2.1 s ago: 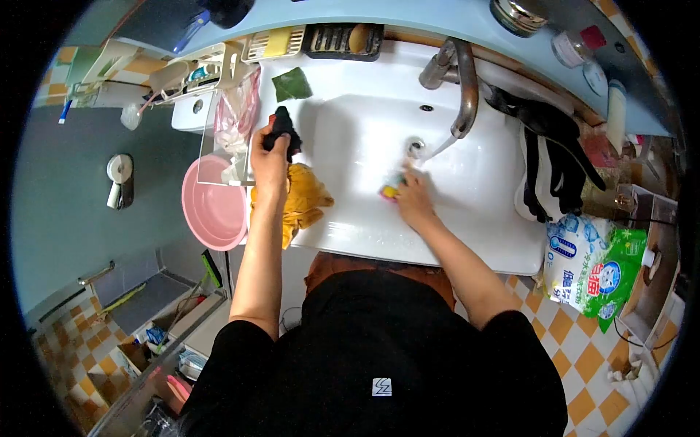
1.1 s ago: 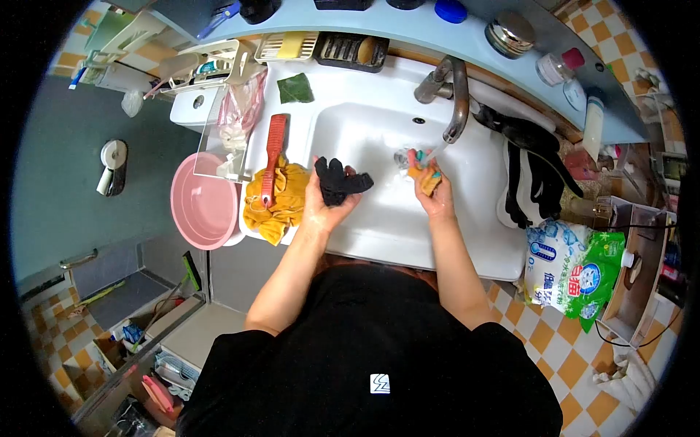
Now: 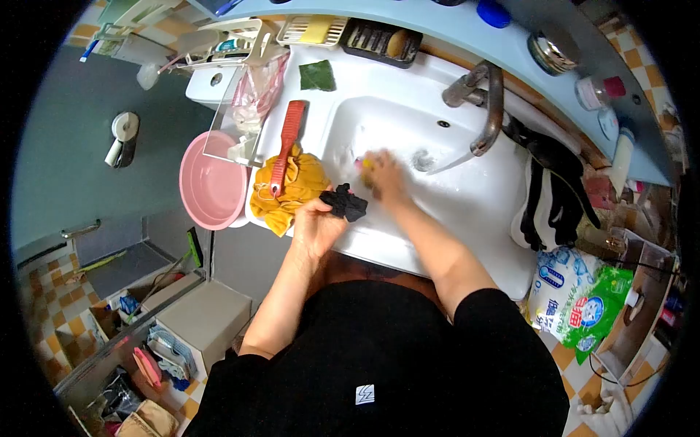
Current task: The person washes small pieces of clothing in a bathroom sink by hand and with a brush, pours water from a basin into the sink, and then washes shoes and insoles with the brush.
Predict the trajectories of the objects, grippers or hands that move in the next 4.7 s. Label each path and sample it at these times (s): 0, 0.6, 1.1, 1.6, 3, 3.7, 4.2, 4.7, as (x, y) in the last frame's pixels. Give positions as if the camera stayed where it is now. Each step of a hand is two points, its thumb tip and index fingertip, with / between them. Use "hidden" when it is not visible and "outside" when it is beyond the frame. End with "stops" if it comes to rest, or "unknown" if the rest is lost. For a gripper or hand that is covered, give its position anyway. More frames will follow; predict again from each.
small multicolored cloth: (366, 168) (430, 104) (321, 106) (447, 219) (461, 184) (386, 173) (378, 174) (351, 179)
black sock bundle: (345, 202) (311, 200) (304, 207) (307, 207) (301, 112) stops
metal faucet lever: (478, 97) (478, 97) (478, 97) (478, 97) (478, 97) (478, 97) (501, 119) (480, 101)
left hand: (330, 204)/(334, 188) (292, 186)/(314, 182) (294, 193)/(297, 190) (304, 198)/(298, 193) (324, 135)/(335, 122) (395, 163)/(406, 172) (379, 163)/(386, 162) (357, 164)/(362, 172)
right hand: (378, 174)/(372, 162) (435, 112)/(441, 99) (331, 117)/(326, 102) (442, 224)/(445, 219) (454, 195)/(459, 182) (402, 181)/(400, 163) (494, 134)/(497, 116) (424, 205)/(422, 201)

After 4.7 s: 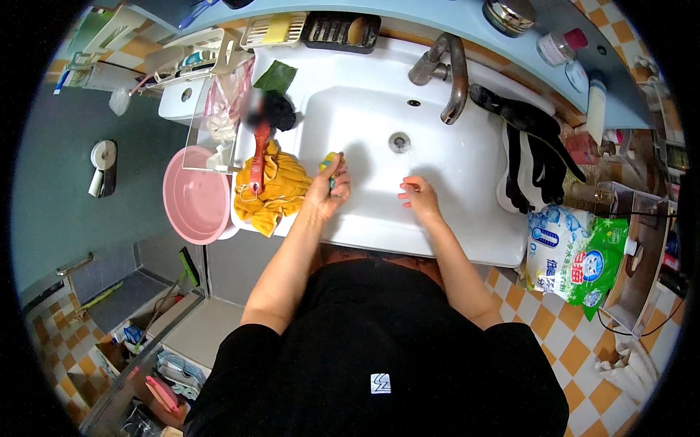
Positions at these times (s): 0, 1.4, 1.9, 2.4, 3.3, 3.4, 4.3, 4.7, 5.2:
small multicolored cloth: (329, 168) (445, 176) (423, 174) (383, 147) (366, 142) (364, 139) (368, 134) (374, 132) (390, 146)
left hand: (333, 153)/(339, 160) (334, 195)/(329, 198) (334, 210)/(331, 210) stops
right hand: (406, 185)/(404, 182) (459, 139)/(450, 141) (466, 123)/(464, 140) (409, 143)/(411, 129) (396, 146)/(403, 139) (396, 150)/(403, 141) (399, 148)/(403, 140) (402, 142)/(402, 143) (411, 139)/(417, 138)

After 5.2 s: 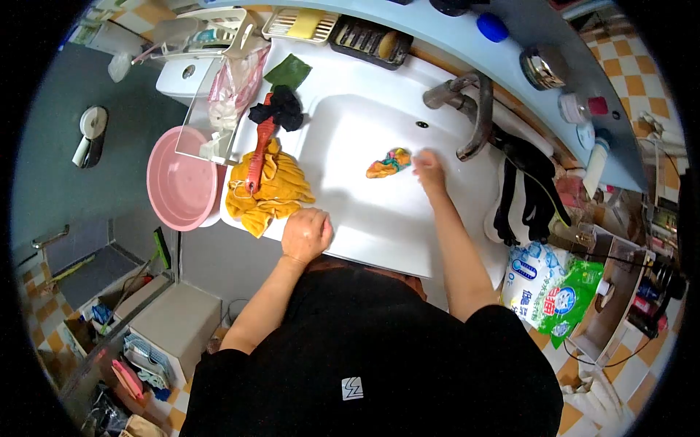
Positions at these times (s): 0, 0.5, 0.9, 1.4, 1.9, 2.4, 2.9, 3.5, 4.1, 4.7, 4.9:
black sock bundle: (281, 108) (281, 108) (281, 108) (281, 108) (281, 108) (281, 108) (287, 105) (424, 170) stops
black insole with green underside: (523, 152) (523, 152) (508, 143) (505, 156) (362, 177) (356, 175) stops
black insole with green underside: (552, 193) (552, 193) (550, 186) (546, 186) (413, 173) (398, 175) stops
metal faucet lever: (468, 106) (485, 123) (478, 115) stops
left hand: (326, 221)/(324, 219) (329, 223)/(325, 222) (328, 222)/(324, 222) (328, 222)/(323, 223) (328, 223)/(323, 224) (327, 223)/(326, 218) (284, 118)/(288, 106) (423, 156)/(428, 152) (419, 159)/(438, 160) (400, 154)/(419, 156) (424, 175)/(442, 178)
right hand: (411, 158)/(417, 157) (474, 128)/(472, 134) (514, 174)/(529, 151) (518, 167)/(518, 165) (388, 178)/(389, 165) (435, 151)/(429, 146) (434, 190)/(429, 180) (448, 162)/(440, 149) (413, 166)/(416, 155) (402, 180)/(413, 158) (435, 153)/(442, 144)

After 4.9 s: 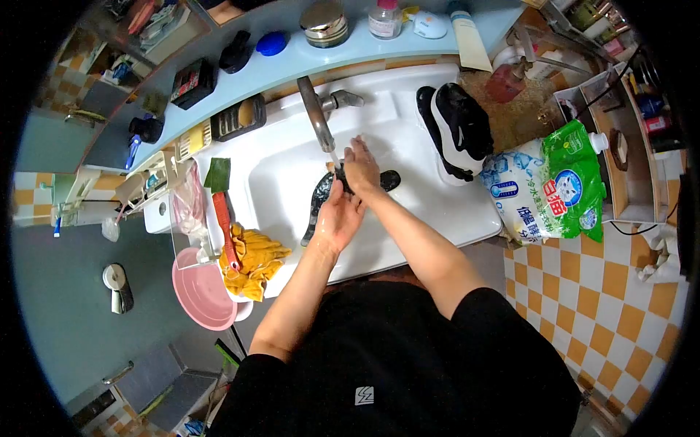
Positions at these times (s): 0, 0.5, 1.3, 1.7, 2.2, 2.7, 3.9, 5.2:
black sock bundle: (342, 178) (352, 170) (293, 196) (323, 181) (357, 166) (364, 175) (259, 271) (259, 271)
black sneaker with white sole: (463, 125) (463, 125) (366, 200) (361, 191) stops
pink plastic basin: (206, 288) (206, 288) (206, 288) (206, 288) (206, 288) (206, 288) (210, 298) (245, 358)
left hand: (333, 180)/(351, 172) (346, 163)/(346, 156) (288, 187)/(289, 173) (315, 166)/(336, 176) (232, 321)/(225, 318) (228, 335)/(238, 339) (228, 331)/(230, 328) (258, 431)/(245, 421)
right hand: (338, 157)/(344, 144) (394, 156)/(388, 140) (385, 221)/(379, 213) (347, 170)/(348, 166) (350, 159)/(338, 156) (337, 166)/(341, 179) (222, 299)/(238, 281) (303, 359)/(287, 332)

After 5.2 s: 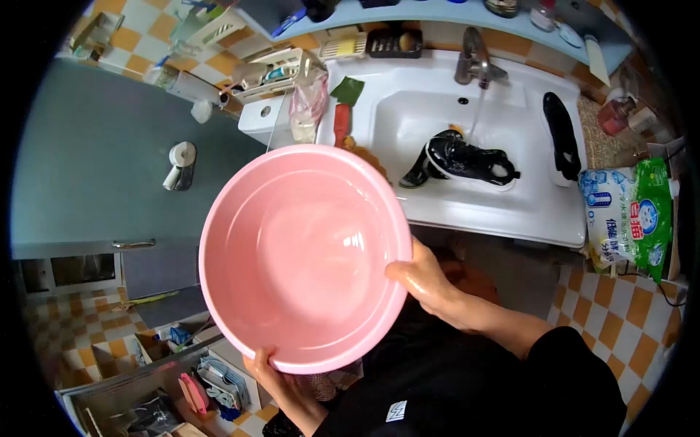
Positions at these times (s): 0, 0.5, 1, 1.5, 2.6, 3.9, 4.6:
pink plastic basin: (305, 258) (401, 213) (408, 188) (401, 169) (443, 151) (443, 167) (266, 325)
left hand: (268, 348)/(258, 332) (342, 294)/(322, 266) (403, 227)/(366, 192) (453, 187)/(413, 142) (377, 248)/(386, 237) (576, 316)/(564, 207) (313, 365)/(319, 348)
right hand: (388, 270)/(381, 237) (496, 241)/(483, 225) (492, 231)/(475, 221) (473, 226)/(455, 223) (519, 178)/(506, 165) (485, 189)/(473, 187) (362, 273)/(359, 247)

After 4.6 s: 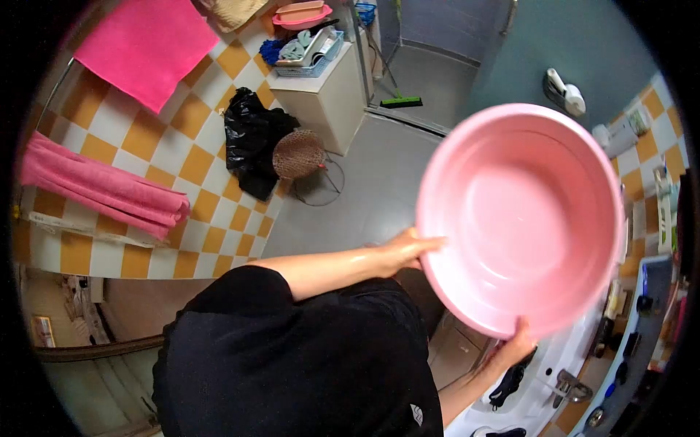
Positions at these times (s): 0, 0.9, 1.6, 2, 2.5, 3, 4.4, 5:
black insole with green underside: hidden hidden (527, 327) (527, 327) (532, 341) (514, 352) (530, 339) (526, 333)
black insole with green underside: hidden hidden hidden (519, 354) (513, 370) (502, 364) (507, 347) (508, 338)
black sneaker with white sole: (510, 381) (510, 381) (510, 381) (518, 373) (501, 388) (512, 379) (497, 394) (531, 379)
pink plastic basin: (520, 221) (295, 144) (334, 145) stops
left hand: (445, 243)/(438, 237) (296, 176)/(306, 176) (360, 202)/(363, 204) (495, 282)/(499, 277) (528, 343)/(548, 333) (516, 354)/(524, 346) (514, 351)/(534, 339) (538, 329)/(537, 318)
right hand: (527, 317)/(535, 311) (496, 372)/(500, 379) (487, 397)/(493, 405) (505, 379)/(523, 379) (509, 389)/(514, 400) (515, 376)/(514, 389) (506, 376)/(512, 384) (522, 381)/(534, 398)

